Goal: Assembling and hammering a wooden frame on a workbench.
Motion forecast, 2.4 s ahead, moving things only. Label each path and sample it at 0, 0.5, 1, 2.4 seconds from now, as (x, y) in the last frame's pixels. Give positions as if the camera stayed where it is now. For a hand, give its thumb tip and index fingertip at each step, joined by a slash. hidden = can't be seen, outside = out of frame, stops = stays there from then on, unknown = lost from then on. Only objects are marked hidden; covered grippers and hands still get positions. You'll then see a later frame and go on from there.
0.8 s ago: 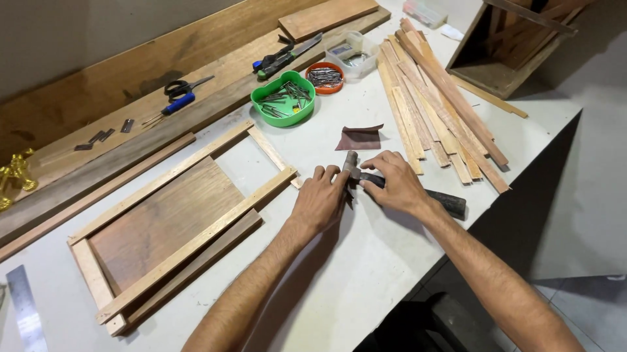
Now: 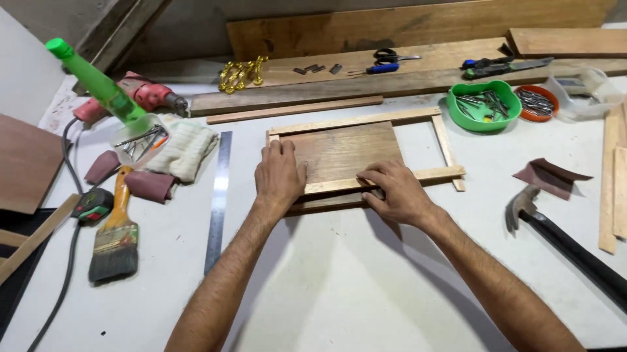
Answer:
wooden frame: (361, 154) (354, 152) (310, 159) (301, 165)
left hand: (304, 167)/(289, 151) (273, 168)/(255, 165) (225, 175)/(209, 173) (385, 188)/(382, 178)
right hand: (364, 196)/(361, 177) (354, 192)/(349, 182) (303, 199)/(299, 189) (393, 196)/(399, 179)

